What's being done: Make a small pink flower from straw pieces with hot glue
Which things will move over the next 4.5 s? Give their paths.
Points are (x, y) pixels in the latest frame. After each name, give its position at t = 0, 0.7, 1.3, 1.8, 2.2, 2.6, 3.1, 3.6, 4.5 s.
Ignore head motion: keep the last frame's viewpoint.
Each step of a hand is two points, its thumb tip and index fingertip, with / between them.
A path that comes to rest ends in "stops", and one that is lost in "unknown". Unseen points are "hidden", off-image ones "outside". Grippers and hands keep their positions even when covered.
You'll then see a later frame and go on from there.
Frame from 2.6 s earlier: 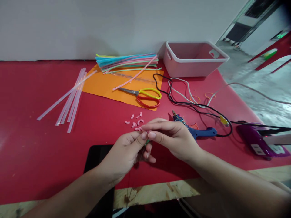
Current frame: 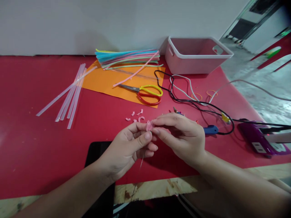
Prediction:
pink flower bud with green base on wire stem: (149, 128) (149, 129) (149, 134) (154, 134) (151, 135) (155, 137) (152, 135) (152, 134) (150, 126)
left hand: (157, 134)/(150, 131) (150, 128)/(150, 130) (153, 131)/(152, 132) (156, 133)/(155, 132) (155, 134)/(155, 134) (158, 136)/(159, 137) (156, 133)/(157, 139) (156, 133)/(155, 144) (154, 132)/(149, 133)
right hand: (155, 131)/(152, 125) (153, 133)/(150, 125) (153, 136)/(150, 129) (154, 132)/(150, 127) (154, 133)/(150, 132) (157, 133)/(148, 132) (151, 127)/(148, 128) (150, 129)/(147, 129) (184, 114)/(177, 113)

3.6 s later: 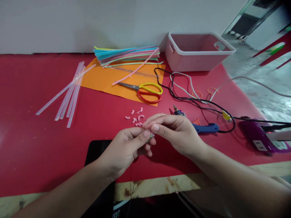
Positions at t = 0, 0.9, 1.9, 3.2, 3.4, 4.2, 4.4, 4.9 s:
pink flower bud with green base on wire stem: (151, 133) (150, 124) (156, 124) (159, 130) stops
blue hot glue gun: (193, 126) (193, 126) hidden (222, 155) (220, 155) (224, 154) (220, 155) (222, 156)
left hand: (155, 131)/(154, 142) (153, 130)/(149, 131) (157, 135)/(150, 137) (160, 142)/(149, 139) (161, 141)/(149, 139) (160, 141)/(150, 140) (161, 141)/(150, 139) (162, 142)/(150, 140)
right hand: (150, 127)/(146, 127) (183, 112)/(177, 111) unknown

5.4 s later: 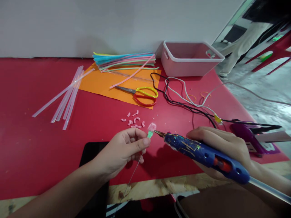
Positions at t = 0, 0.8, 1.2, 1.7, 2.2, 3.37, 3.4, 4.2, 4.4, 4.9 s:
pink flower bud with green base on wire stem: (151, 130) (137, 113) (126, 108) (132, 114) (135, 115) (131, 112) (131, 113) (133, 116) (134, 118) (139, 121)
blue hot glue gun: (206, 155) (183, 133) (191, 125) stops
small curved pink petal piece: (143, 124) (143, 124) (143, 124) (143, 119) (144, 113) (139, 126) (139, 127) (140, 123) (141, 124) (143, 125)
left hand: (153, 140)/(143, 142) (138, 125)/(132, 129) (127, 117)/(129, 120) (132, 121)/(130, 128) (136, 122)/(133, 128) (140, 125)/(132, 123) (140, 126)/(132, 123) (131, 119)/(131, 126) (135, 122)/(133, 132) (137, 124)/(137, 136)
right hand: (192, 151)/(189, 143) (188, 136)/(179, 128) (180, 118)/(170, 109) (144, 123)/(140, 125) (150, 115)/(146, 116) (143, 130)/(139, 129) (143, 130)/(139, 129) (144, 124)/(144, 125) (144, 125)/(145, 127) (144, 125)/(146, 129)

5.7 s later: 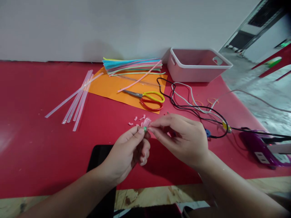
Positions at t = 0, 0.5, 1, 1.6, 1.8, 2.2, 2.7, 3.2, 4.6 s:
left hand: (144, 128)/(146, 138) (148, 129)/(143, 140) (144, 128)/(144, 138) (144, 127)/(140, 137) (145, 128)/(141, 136) (146, 128)/(143, 129) (146, 133)/(146, 136) (146, 133)/(145, 137) (146, 135)/(143, 141)
right hand: (154, 129)/(151, 127) (155, 130)/(151, 129) (166, 122)/(162, 127) (159, 127)/(154, 123) (154, 129)/(151, 126) (152, 130)/(149, 128) (152, 131)/(149, 129) (152, 132)/(150, 129) (153, 132)/(154, 134)

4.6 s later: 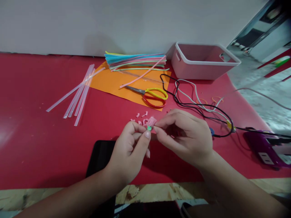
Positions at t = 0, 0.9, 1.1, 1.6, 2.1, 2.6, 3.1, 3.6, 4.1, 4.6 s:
pink flower bud with green base on wire stem: (151, 124) (144, 117) (141, 114) (145, 115) (151, 118) stops
blue hot glue gun: (212, 132) (212, 132) (212, 132) (194, 120) (201, 140) (197, 142) (199, 142) stops
left hand: (149, 132)/(146, 138) (144, 122)/(141, 131) (141, 121)/(139, 130) (143, 122)/(141, 130) (149, 126)/(149, 130) (150, 126)/(147, 129) stops

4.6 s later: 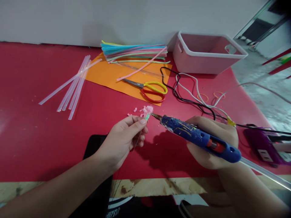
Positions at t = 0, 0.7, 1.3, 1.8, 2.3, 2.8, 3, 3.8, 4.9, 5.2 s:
pink flower bud with green base on wire stem: (149, 112) (150, 114) (151, 114) (153, 115) (132, 100) (124, 99) (129, 101) (143, 110) (146, 111) (147, 112)
blue hot glue gun: (199, 137) (200, 142) (202, 142) (192, 143) (192, 135) (179, 123) hidden hidden hidden hidden
small curved pink petal piece: hidden hidden hidden hidden hidden hidden hidden (154, 120) (149, 125) (149, 125)
left hand: (147, 120)/(142, 125) (147, 120)/(144, 129) (146, 121)/(144, 129) (148, 122)/(147, 129) (130, 111)/(133, 115) (127, 110)/(128, 111) (130, 111)/(130, 115) (142, 118)/(140, 125) (149, 122)/(140, 126) (150, 123)/(143, 126)
right hand: (189, 138)/(185, 133) (187, 141)/(185, 134) (188, 140)/(186, 134) (185, 139)/(180, 133) (187, 134)/(183, 128) (194, 124)/(181, 116) (165, 119)/(159, 120) (157, 118)/(154, 120) (159, 129)/(151, 128) (159, 129)/(152, 127)

